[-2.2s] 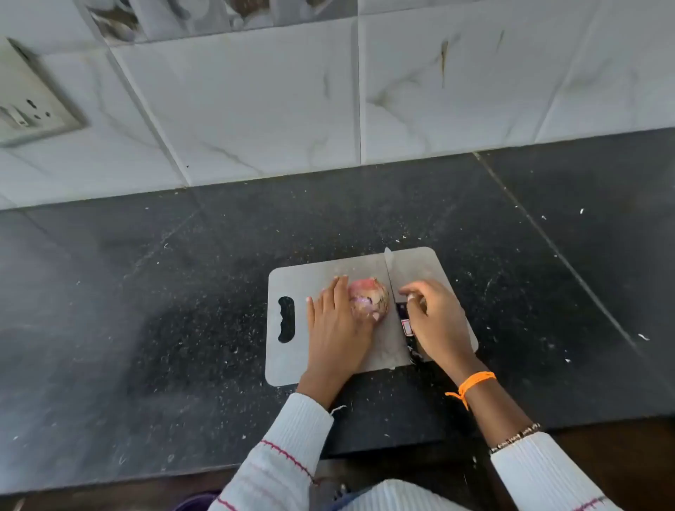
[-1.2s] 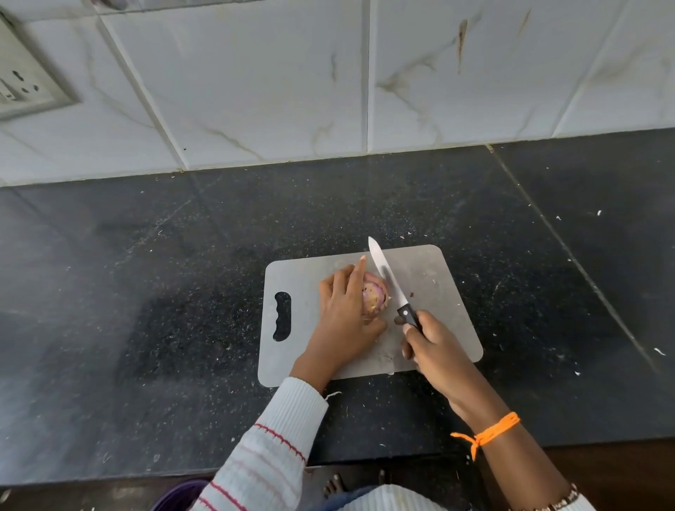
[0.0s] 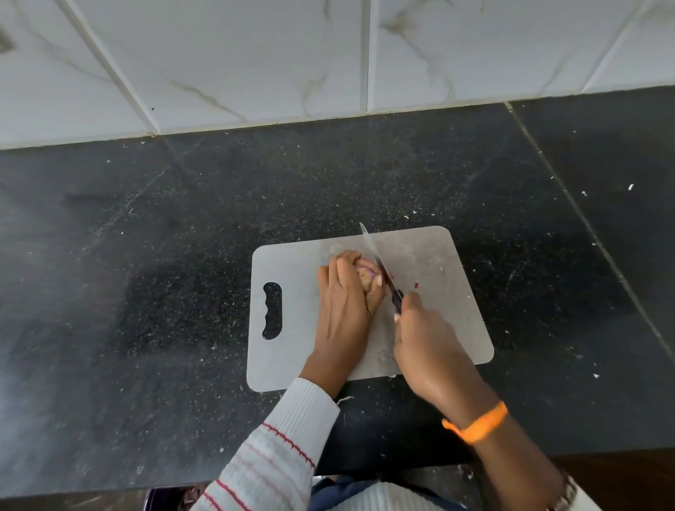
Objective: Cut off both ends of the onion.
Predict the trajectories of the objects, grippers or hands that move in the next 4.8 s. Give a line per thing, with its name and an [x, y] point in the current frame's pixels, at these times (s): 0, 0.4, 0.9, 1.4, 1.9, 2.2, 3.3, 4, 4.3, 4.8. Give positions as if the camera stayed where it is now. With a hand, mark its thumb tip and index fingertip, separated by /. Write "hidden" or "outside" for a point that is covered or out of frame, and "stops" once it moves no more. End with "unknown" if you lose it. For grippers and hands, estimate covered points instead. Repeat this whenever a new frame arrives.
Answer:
red onion: [365, 275] [362, 278] [356, 279] [346, 287] [351, 287] [358, 288] [349, 285] [333, 285] [335, 283] [337, 274]
black-handled knife: [386, 276] [376, 271] [387, 265] [380, 235] [371, 247] [374, 245] [371, 230] [369, 279] [358, 288] [357, 279]
left hand: [380, 274]/[361, 259] [378, 276]/[356, 261] [368, 276]/[348, 260] [371, 303]/[339, 267] [374, 297]/[354, 263] [381, 312]/[362, 269] [331, 276]/[325, 262] [328, 274]/[324, 260] [334, 272]/[328, 263] [340, 267]/[334, 261]
right hand: [401, 315]/[398, 317] [400, 308]/[394, 303] [413, 303]/[412, 286] [379, 290]/[375, 258] [378, 288]/[377, 281] [384, 277]/[384, 279] [374, 274]/[368, 267] [379, 313]/[377, 316] [370, 327]/[368, 328] [370, 324]/[369, 325]

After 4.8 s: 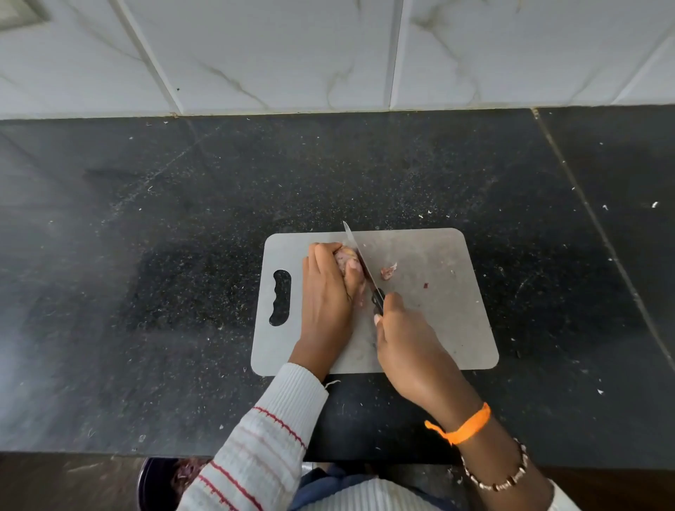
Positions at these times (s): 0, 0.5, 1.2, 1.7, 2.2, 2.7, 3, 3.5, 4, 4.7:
red onion: [348, 266] [345, 266] [330, 278] [340, 295] [345, 296] [350, 290] [351, 296] [337, 282] [351, 285] [353, 288]
black-handled knife: [367, 272] [358, 259] [385, 249] [358, 279] [368, 304] [368, 297] [377, 287] [365, 285] [368, 292] [386, 260]
left hand: [351, 259]/[345, 253] [346, 255]/[342, 250] [315, 270]/[318, 257] [335, 289]/[330, 268] [354, 296]/[338, 276] [358, 287]/[342, 271] [366, 303]/[344, 263] [359, 286]/[332, 255] [362, 286]/[346, 259] [357, 297]/[369, 263]
right hand: [376, 318]/[376, 319] [383, 305]/[371, 301] [401, 288]/[398, 282] [366, 316]/[370, 324] [373, 351]/[376, 346] [391, 348]/[383, 338] [389, 329]/[388, 324] [374, 326]/[374, 325] [386, 337]/[381, 327] [389, 291]/[392, 298]

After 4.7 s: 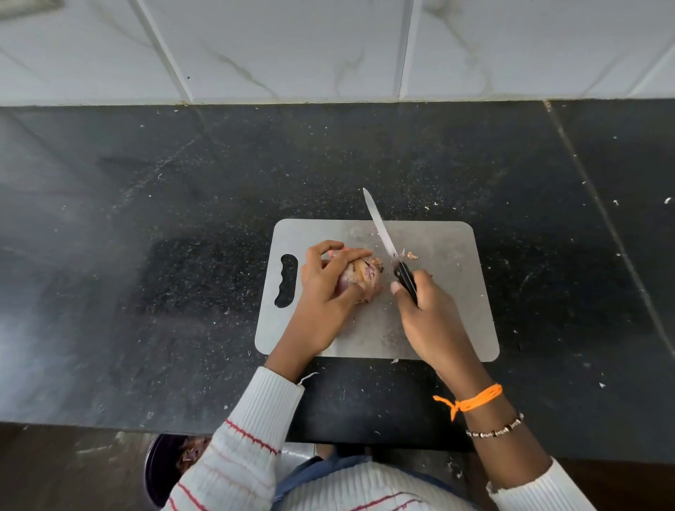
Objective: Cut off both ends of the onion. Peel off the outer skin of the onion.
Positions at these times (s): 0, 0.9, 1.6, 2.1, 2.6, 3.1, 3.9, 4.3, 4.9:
red onion: [356, 275] [379, 269] [356, 255] [361, 261] [353, 261] [364, 274] [368, 291] [361, 299] [366, 294]
black-handled knife: [390, 248] [450, 249] [391, 292] [398, 302] [428, 272] [401, 326] stops
left hand: [360, 283]/[372, 250] [385, 274]/[382, 261] [353, 238]/[366, 243] [359, 244]/[376, 252] [348, 242]/[362, 250] [371, 307]/[366, 239] [390, 328]/[374, 259] [369, 293]/[370, 270] [365, 284]/[365, 272]
right hand: [392, 279]/[395, 287] [427, 269]/[409, 258] [395, 308]/[386, 316] [390, 317]/[384, 327] [433, 287]/[432, 283] [395, 273]/[388, 256] [403, 278]/[403, 273] [392, 287]/[385, 268] [412, 280]/[413, 276]

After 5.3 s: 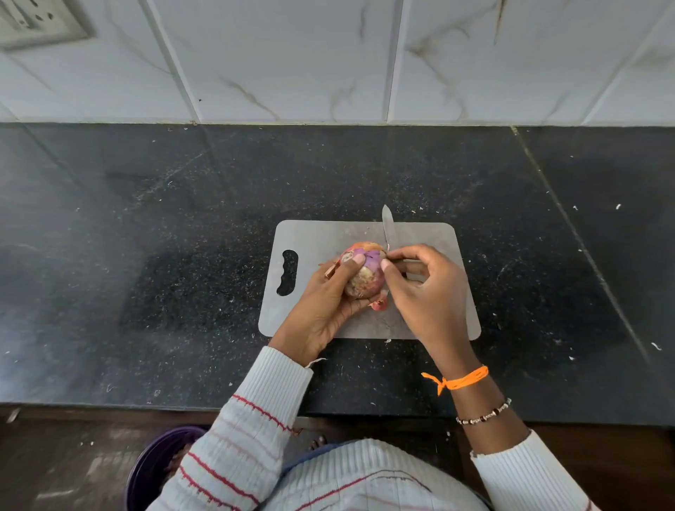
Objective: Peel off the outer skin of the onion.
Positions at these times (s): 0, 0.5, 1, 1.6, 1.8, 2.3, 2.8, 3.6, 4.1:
red onion: [364, 270] [369, 273] [367, 268] [366, 269] [367, 270] [367, 275] [368, 272] [369, 276] [375, 281]
left hand: [363, 255]/[370, 256] [373, 261]/[368, 261] [362, 254]/[375, 258] [386, 290]/[367, 252] [387, 291]/[366, 252] [385, 291]/[366, 261] [388, 288]/[365, 256] [391, 301]/[371, 252] [394, 306]/[375, 257]
right hand: [386, 259]/[388, 255] [394, 263]/[395, 264] [405, 280]/[405, 278] [390, 262]/[393, 258] [391, 265]/[395, 261] [402, 260]/[396, 261] [402, 271]/[407, 272] [396, 269]/[397, 264] [409, 266]/[404, 267]

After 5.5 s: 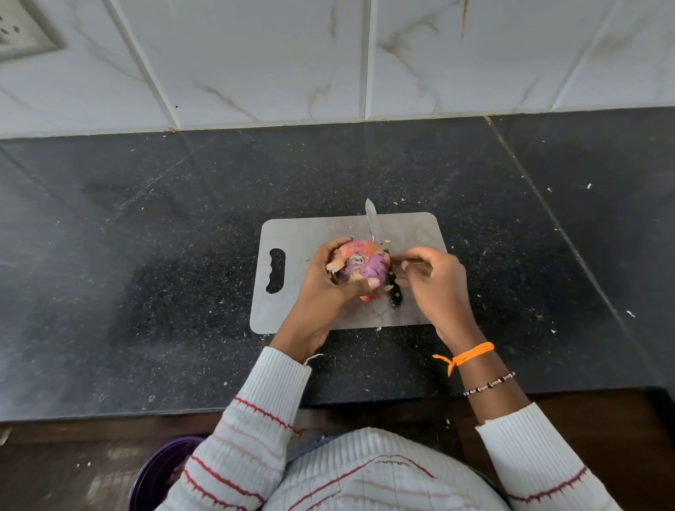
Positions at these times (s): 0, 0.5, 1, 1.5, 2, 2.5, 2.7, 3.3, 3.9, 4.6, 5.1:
red onion: [360, 264] [358, 269] [360, 270] [361, 271] [356, 258] [352, 258] [347, 252] [356, 265] [343, 259] [351, 260] [349, 263]
left hand: [378, 285]/[355, 244] [382, 289]/[359, 238] [379, 290]/[361, 250] [377, 287]/[362, 247] [356, 257]/[369, 246] [342, 244]/[363, 246] [323, 234]/[362, 250] [338, 250]/[371, 254] [330, 239]/[361, 249] [357, 242]/[361, 247] [348, 249]/[364, 250]
right hand: [407, 262]/[393, 259] [377, 260]/[376, 252] [382, 260]/[381, 257] [397, 259]/[403, 262] [365, 263]/[368, 238] [379, 264]/[385, 258] [398, 270]/[396, 263] [376, 248]/[373, 230] [386, 279]/[377, 278] [367, 254]/[374, 252] [385, 252]/[379, 250]

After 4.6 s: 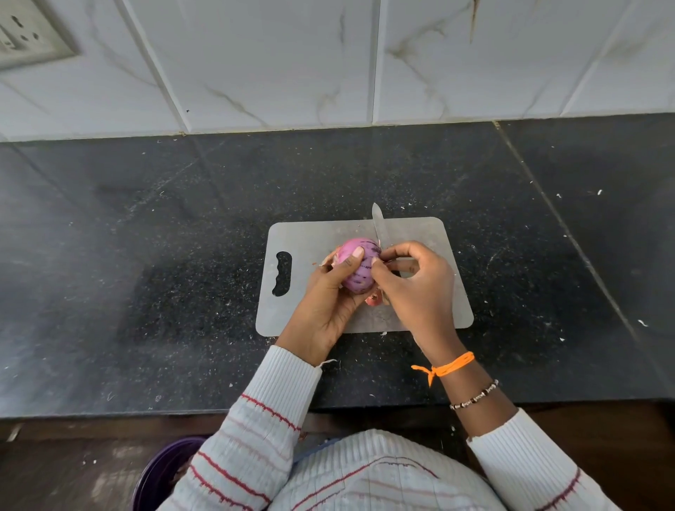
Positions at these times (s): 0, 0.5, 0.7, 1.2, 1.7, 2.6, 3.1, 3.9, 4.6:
left hand: [363, 247]/[367, 252] [355, 253]/[371, 255] [357, 254]/[368, 255] [354, 253]/[371, 256] [341, 243]/[370, 255] [350, 248]/[377, 257] [355, 252]/[379, 259] [346, 247]/[374, 256] [345, 245]/[372, 257]
right hand: [374, 258]/[380, 256] [391, 257]/[386, 255] [376, 256]/[378, 254] [377, 260]/[377, 255] [377, 257]/[373, 248] [377, 263]/[376, 254] [381, 266]/[381, 263] [381, 260]/[374, 253] [386, 255]/[392, 254]

